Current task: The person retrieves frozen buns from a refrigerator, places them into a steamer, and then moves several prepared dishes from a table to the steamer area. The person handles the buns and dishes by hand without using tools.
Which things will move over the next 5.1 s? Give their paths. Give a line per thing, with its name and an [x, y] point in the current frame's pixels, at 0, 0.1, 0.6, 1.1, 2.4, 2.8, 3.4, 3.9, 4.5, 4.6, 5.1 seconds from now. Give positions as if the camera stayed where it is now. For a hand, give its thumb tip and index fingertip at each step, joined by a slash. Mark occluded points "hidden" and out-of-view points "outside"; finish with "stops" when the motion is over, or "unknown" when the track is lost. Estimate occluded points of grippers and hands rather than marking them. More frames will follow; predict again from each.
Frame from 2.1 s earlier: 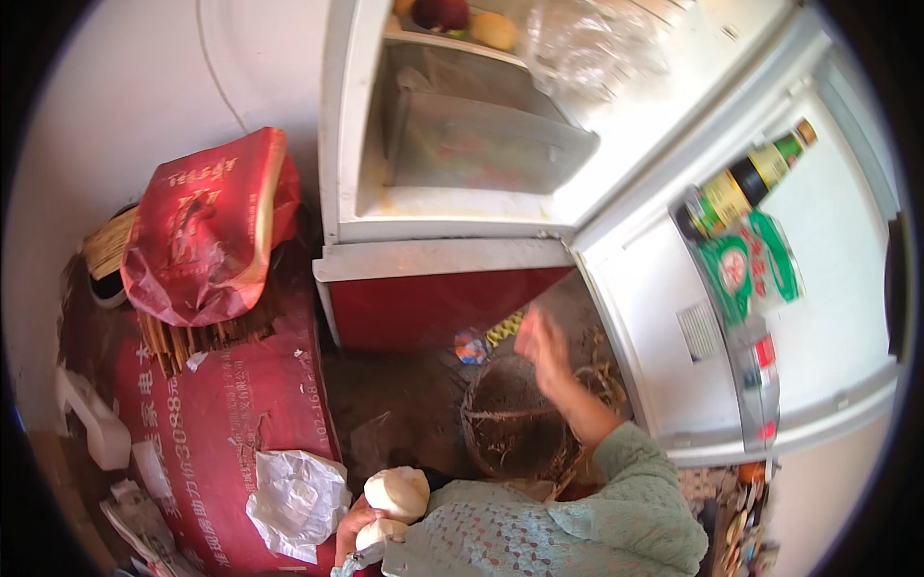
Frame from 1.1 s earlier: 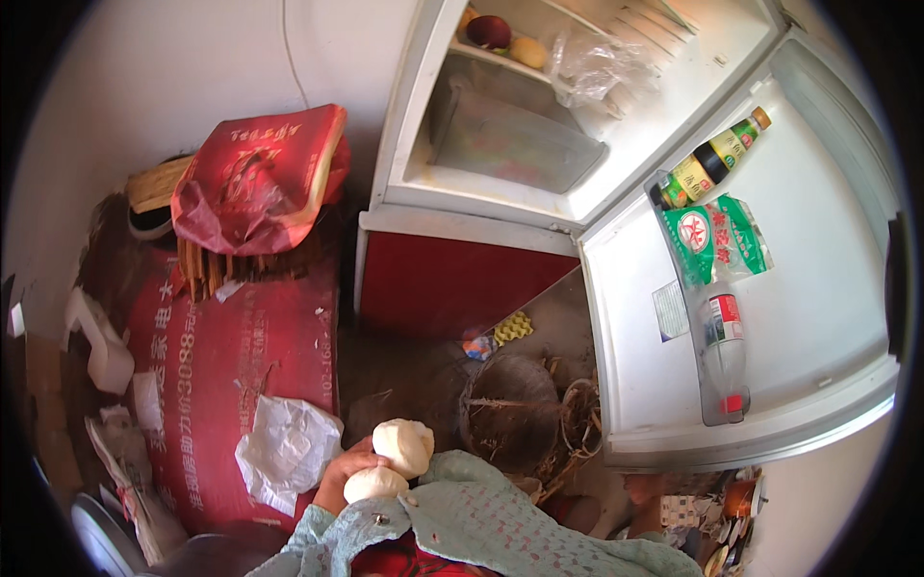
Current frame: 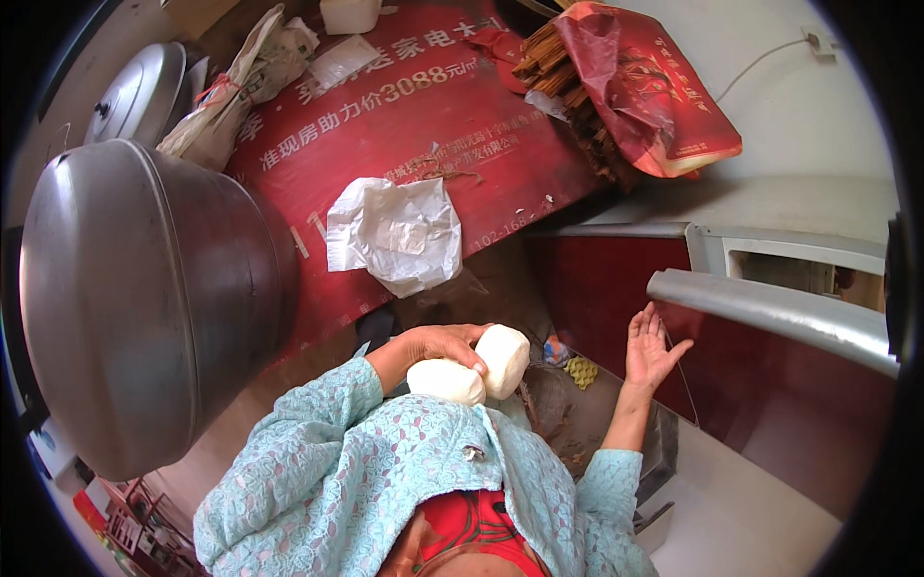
red refrigerator door: [787, 382] [786, 367] [792, 354] [757, 409] stops
white oblong steamed bun: [445, 382] [445, 383] [439, 397] [400, 409] [400, 436] [387, 488] [259, 500] [192, 504] [161, 515] [174, 530] [189, 565]
large white steamed bun: [501, 359] [500, 359] [486, 362] [434, 367] [384, 374] [375, 399] [314, 448] [263, 495] [248, 543] [252, 554] outside
yellowish steamed bun: hidden hidden hidden hidden hidden hidden [333, 449] [262, 491] [233, 533] [236, 545] [250, 576]
small twisted bun: hidden hidden hidden hidden hidden hidden [345, 467] [289, 508] [261, 542] [261, 552] [268, 576]
left hand: [480, 374]/[512, 349] [481, 374]/[511, 348] [469, 382]/[494, 348] [414, 388]/[445, 348] [393, 396]/[398, 364] [374, 428]/[383, 402] [309, 462]/[319, 435] [266, 508]/[263, 483] [259, 556]/[243, 533] [263, 565]/[244, 544] outside/[263, 576]
right hand: [693, 339]/[665, 312] [693, 321]/[667, 302] [714, 297]/[702, 288] [517, 334]/[514, 313] [413, 455]/[369, 434] [405, 488]/[362, 481] [256, 512]/[236, 476] [189, 516]/[188, 491] [156, 516]/[158, 508] [168, 531]/[170, 524] [183, 569]/[187, 561]

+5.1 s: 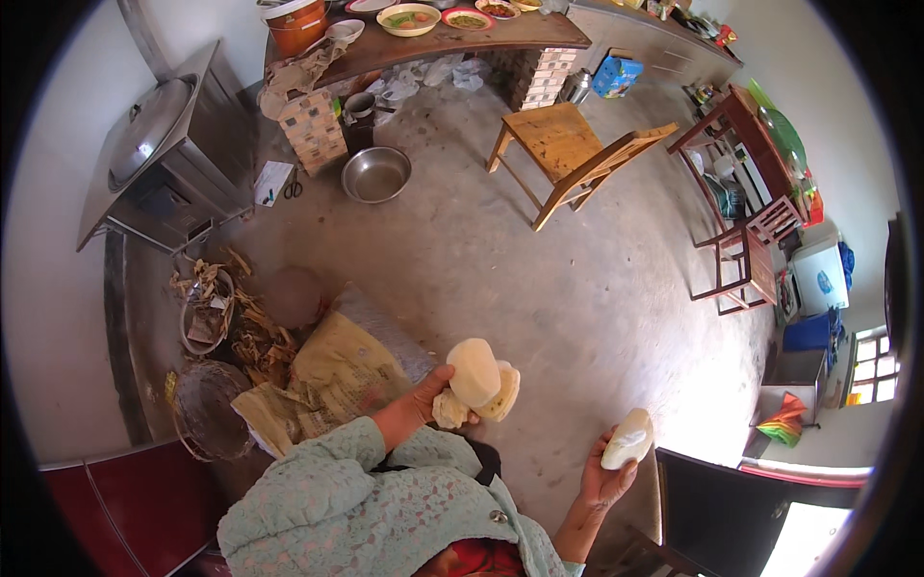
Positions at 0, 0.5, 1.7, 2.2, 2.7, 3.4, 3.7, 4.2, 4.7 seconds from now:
white oblong steamed bun: [628, 439] [657, 320] [476, 79] [327, 61] [261, 78] [185, 130] [181, 136] stops
large white steamed bun: [472, 371] [476, 256] [327, 156] [270, 181] [221, 186] [155, 208] [139, 228] [119, 241] [117, 238]
yellowish steamed bun: [502, 392] [515, 259] [355, 133] [286, 154] [234, 161] [165, 188] [147, 207] [127, 223] [126, 222]
small twisted bun: [450, 408] [485, 305] [363, 166] [296, 180] [239, 184] [170, 194] [147, 218] [127, 229] [125, 222]
left hand: [450, 364]/[485, 366] [447, 261]/[482, 243] [305, 176]/[332, 147] [257, 195]/[275, 176] [210, 201]/[225, 183] [145, 220]/[158, 207] [129, 242]/[142, 226] [110, 251]/[122, 240] [107, 245]/[120, 242]
right hand: [634, 465]/[633, 430] [676, 335]/[662, 316] [497, 76]/[481, 84] [346, 51]/[334, 62] [272, 67]/[273, 79] [189, 128]/[191, 123] [186, 136]/[188, 128] [170, 121]/[171, 116] [151, 111]/[151, 114]

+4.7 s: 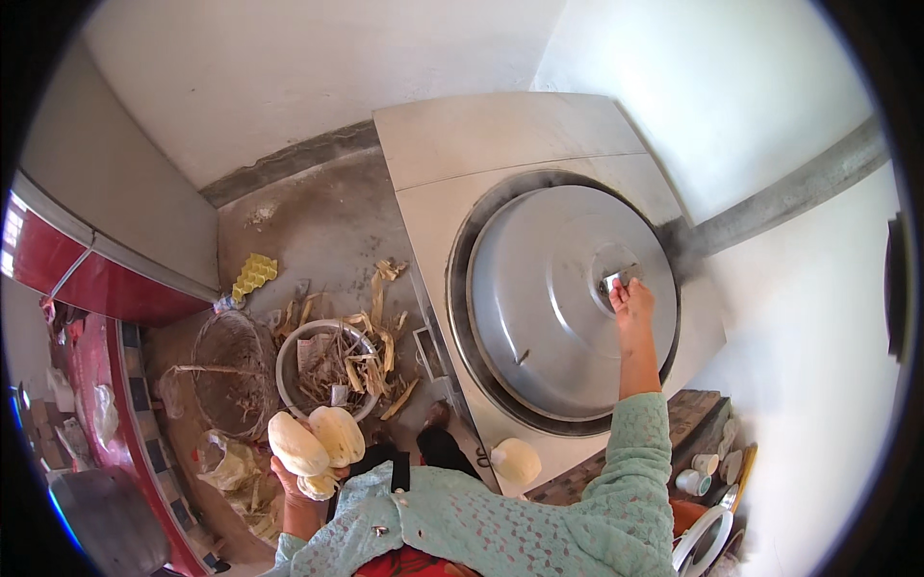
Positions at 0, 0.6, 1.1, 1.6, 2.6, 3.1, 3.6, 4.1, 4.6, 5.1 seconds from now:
large white steamed bun: [297, 444] [279, 437] [275, 447] [280, 461] [294, 458] [300, 450] [307, 411] [389, 416] [460, 423] [446, 421]
yellowish steamed bun: [338, 436] [318, 426] [310, 433] [312, 447] [329, 447] [333, 439] [345, 408] [427, 420] [531, 429] [641, 336]
small twisted bun: [318, 483] [303, 475] [302, 481] [312, 492] [325, 494] [328, 485] [320, 450] [380, 460] [435, 461] [426, 459]
domed metal steamer lid: [572, 300] [579, 285] [577, 197] [495, 140] [496, 176] [497, 170] stops
left hand: [266, 460]/[302, 422] [256, 452]/[289, 417] [256, 462]/[284, 426] [265, 483]/[289, 447] [275, 474]/[300, 442] [278, 465]/[307, 437] [279, 422]/[324, 398] [356, 420]/[397, 406] [437, 428]/[471, 393] [425, 425]/[455, 408]
right hand: [633, 278]/[627, 277] [655, 251]/[648, 253] [649, 123]/[644, 125] [554, 68]/[555, 67] [512, 114]/[519, 112] [516, 111]/[520, 109] [446, 360]/[444, 337] [422, 450]/[440, 396] [526, 439]/[521, 406] [632, 338]/[648, 331]

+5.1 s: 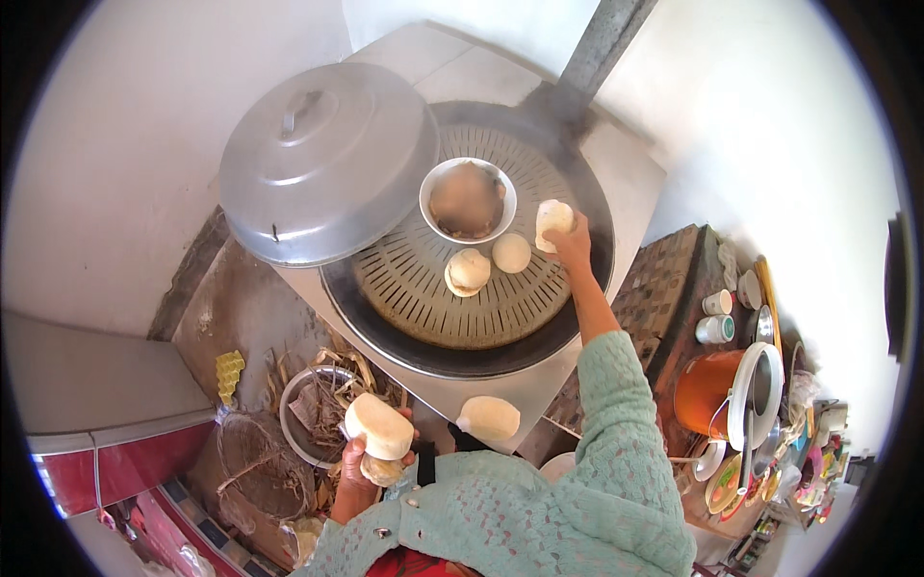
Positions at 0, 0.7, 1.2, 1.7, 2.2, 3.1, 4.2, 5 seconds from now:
white oblong steamed bun: [489, 418] [489, 418] [489, 418] [489, 418] [489, 418] [489, 418] [478, 416] [584, 300]
large white steamed bun: [378, 426] [374, 410] [413, 379] [543, 216] [521, 163] [507, 175] stops
yellowish steamed bun: [554, 225] [529, 216] stops
small twisted bun: [383, 467] [376, 456] [413, 433] [392, 434] [378, 453] [383, 359] [426, 277] [425, 280]
left hand: [357, 440]/[390, 405] [356, 433]/[383, 406] [412, 397]/[420, 367] [365, 392]/[398, 406] [345, 420]/[369, 438] [361, 349]/[378, 341] [422, 283]/[405, 275] [370, 408]/[364, 405]
right hand: [547, 231]/[564, 214] [566, 207]/[571, 191] [420, 415]/[413, 348] [562, 216]/[556, 197] [513, 166]/[529, 150] [541, 339]/[541, 311] [486, 442]/[482, 394] [564, 319]/[607, 278]

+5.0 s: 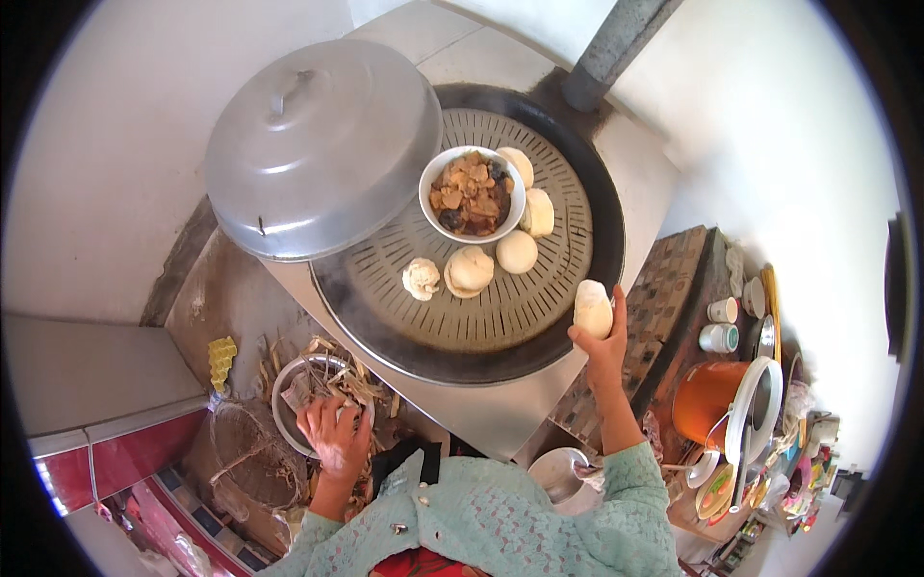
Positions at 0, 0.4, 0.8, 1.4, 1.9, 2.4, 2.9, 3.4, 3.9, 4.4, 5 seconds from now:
white oblong steamed bun: [592, 310] [569, 166] [529, 127] [547, 166] [548, 184] [548, 184] [548, 184] [548, 184] [548, 184] [548, 184] hidden
domed metal steamer lid: [323, 147] [323, 147] [323, 147] [323, 147] [323, 147] [323, 147] [334, 154] [321, 158] [278, 130] [387, 142] [470, 204]
left hand: [362, 415]/[356, 413] [346, 461]/[337, 455] [355, 478]/[346, 473] [355, 466]/[344, 461] [337, 444]/[326, 438] [266, 300]/[253, 283] [280, 88]/[256, 76] [282, 94]/[273, 88] [226, 66]/[225, 69] [371, 43]/[360, 41] [477, 151]/[464, 141]
right hand: [570, 330]/[617, 286] [554, 181]/[586, 153] [521, 144]/[543, 112] [536, 182]/[565, 156] [570, 185]/[573, 171] [603, 348]/[621, 330] [577, 464]/[593, 458] [566, 507]/[585, 507] [543, 500]/[561, 498] [531, 503]/[545, 499] [517, 513]/[526, 510]

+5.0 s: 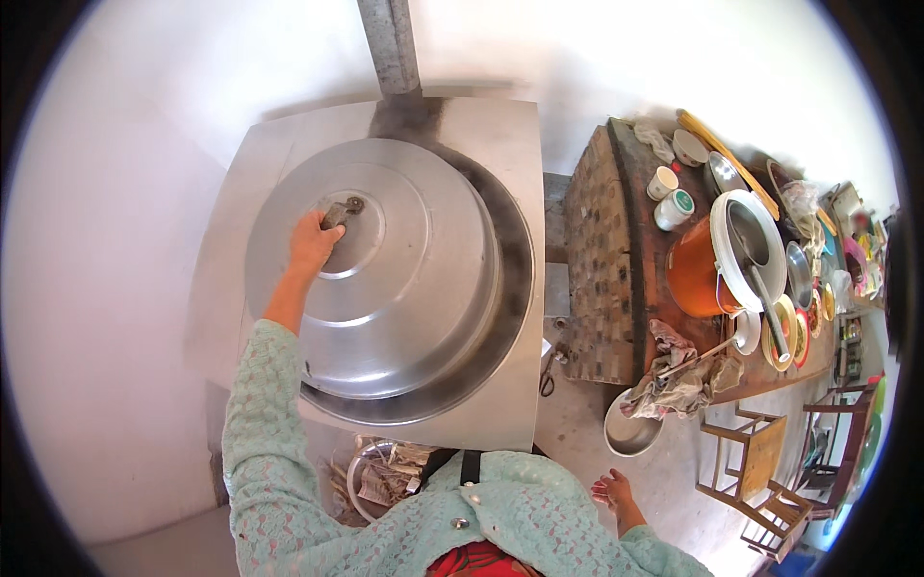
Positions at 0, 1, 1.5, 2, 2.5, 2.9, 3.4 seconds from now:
domed metal steamer lid: [372, 267] [388, 281] stops
crumpled beige cloth: [684, 387] [684, 387] [684, 387] [674, 383] [660, 391] stops
left hand: [341, 229]/[330, 228] [345, 240]/[338, 229] [440, 403]/[431, 382] [534, 424]/[530, 400] [538, 426]/[532, 406] [549, 425]/[544, 407] [552, 422]/[545, 406]
right hand: [601, 478]/[612, 470] [625, 483]/[638, 474] [670, 423]/[699, 412] [670, 399]/[698, 375] [670, 400]/[681, 394] [680, 400]/[694, 385] [679, 395]/[695, 376]

